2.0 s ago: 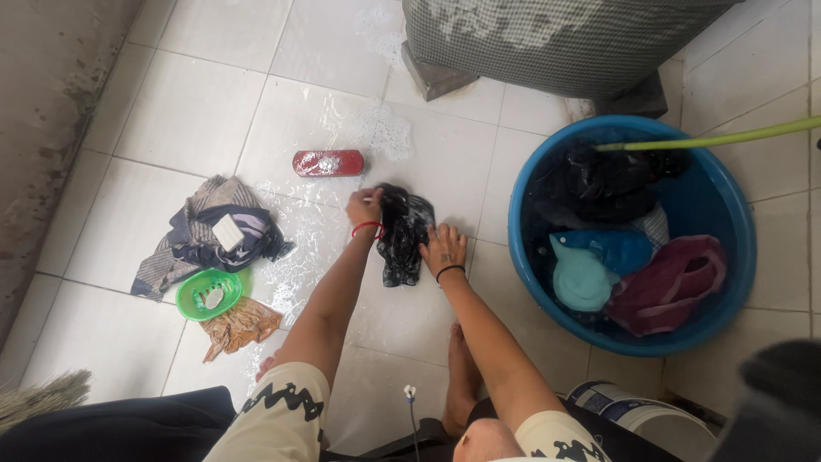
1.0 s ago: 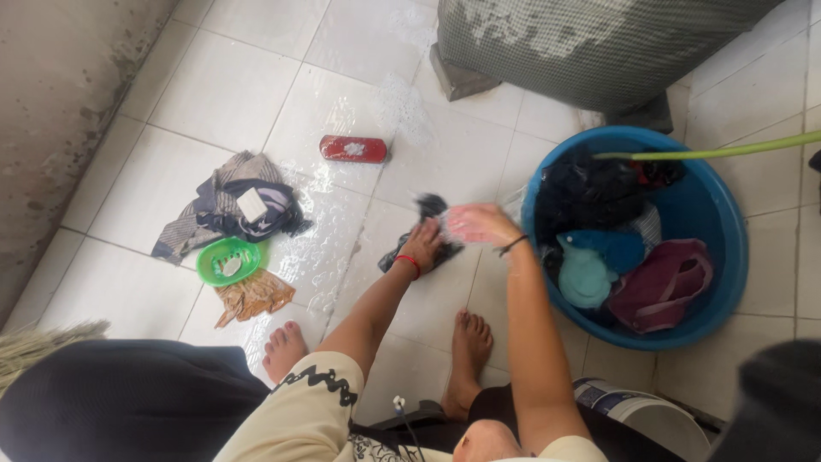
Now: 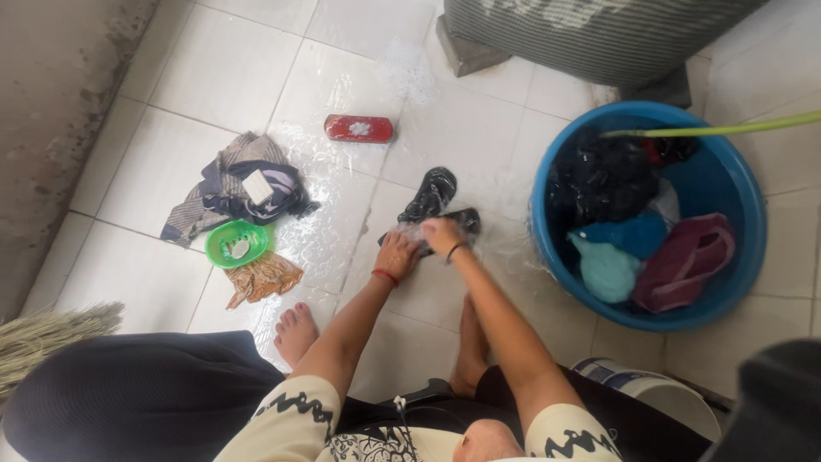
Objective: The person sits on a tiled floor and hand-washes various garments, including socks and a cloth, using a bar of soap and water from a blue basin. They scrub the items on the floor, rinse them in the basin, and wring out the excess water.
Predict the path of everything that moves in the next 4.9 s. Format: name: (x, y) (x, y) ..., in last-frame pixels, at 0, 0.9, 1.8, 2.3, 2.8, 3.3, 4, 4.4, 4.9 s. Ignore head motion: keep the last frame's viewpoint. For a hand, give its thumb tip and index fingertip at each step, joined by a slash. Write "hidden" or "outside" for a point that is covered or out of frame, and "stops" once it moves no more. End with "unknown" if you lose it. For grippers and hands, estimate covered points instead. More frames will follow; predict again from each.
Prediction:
black socks: (435, 212) (401, 244) (376, 271) (392, 246) (379, 237) (404, 200) (459, 167) (462, 200) (464, 203)
left hand: (416, 252)/(418, 238) (391, 297)/(398, 278) (389, 297)/(397, 278) (392, 276)/(398, 264) (368, 215)/(394, 210) (399, 176)/(414, 184) (416, 180)/(412, 179) (420, 216)/(415, 213) (473, 169)/(474, 170)
right hand: (421, 229)/(419, 226) (397, 204)/(399, 190) (390, 215)/(395, 216) (394, 229)/(398, 217) (373, 243)/(380, 239) (386, 202)/(396, 210) (487, 138)/(500, 133) (559, 174)/(553, 172) (523, 146)/(512, 136)

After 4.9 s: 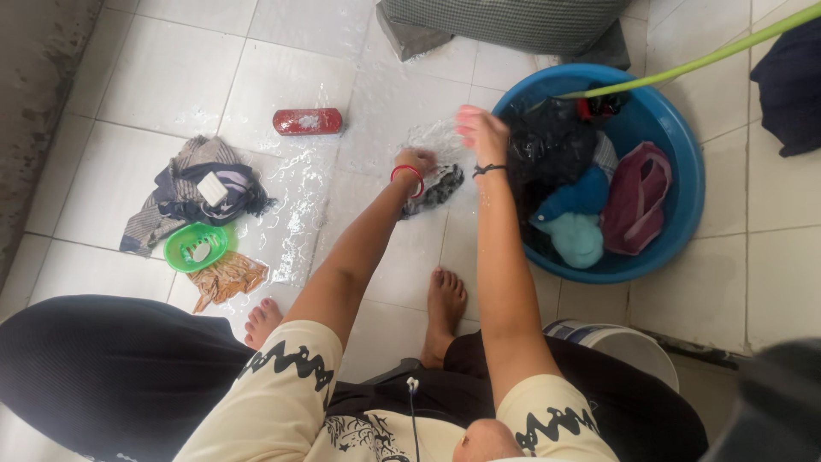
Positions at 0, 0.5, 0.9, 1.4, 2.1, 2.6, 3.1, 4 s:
black socks: (432, 187) (436, 181) (442, 185) (438, 182) (403, 168) (391, 160) (370, 173) (548, 155)
tan cloth: (227, 278) (227, 278) (227, 278) (227, 278) (227, 278) (227, 278) (227, 278) (325, 261)
green soap dish: (196, 246) (196, 246) (196, 246) (196, 246) (196, 246) (196, 246) (196, 246) (260, 253)
left hand: (437, 154)/(439, 155) (419, 182)/(413, 173) (441, 203)/(437, 179) (418, 203)/(415, 173) (401, 161)/(409, 152) (375, 148)/(386, 154) (361, 161)/(381, 160) (376, 252)/(363, 239)
right hand: (474, 118)/(464, 112) (532, 143)/(521, 137) (494, 125)/(489, 123) (535, 136)/(520, 124) (440, 139)/(438, 142) (377, 148)/(386, 157) (366, 158)/(370, 164) (390, 186)/(390, 177)

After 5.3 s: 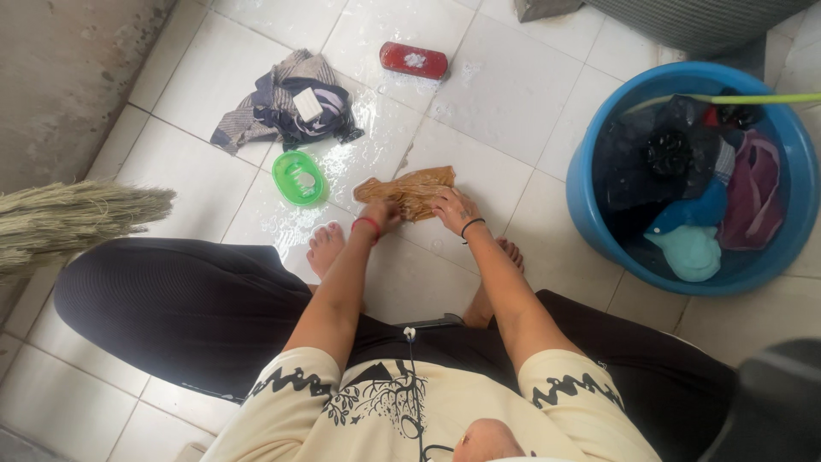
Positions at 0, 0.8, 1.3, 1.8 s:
tan cloth: (410, 193) (428, 168) (441, 159) (524, 91)
left hand: (401, 213)/(398, 210) (422, 114)/(419, 112) (444, 103)/(444, 100) (428, 45)/(430, 43)
right hand: (436, 212)/(435, 207) (462, 141)/(461, 140) (453, 136)/(455, 127) (544, 64)/(548, 59)

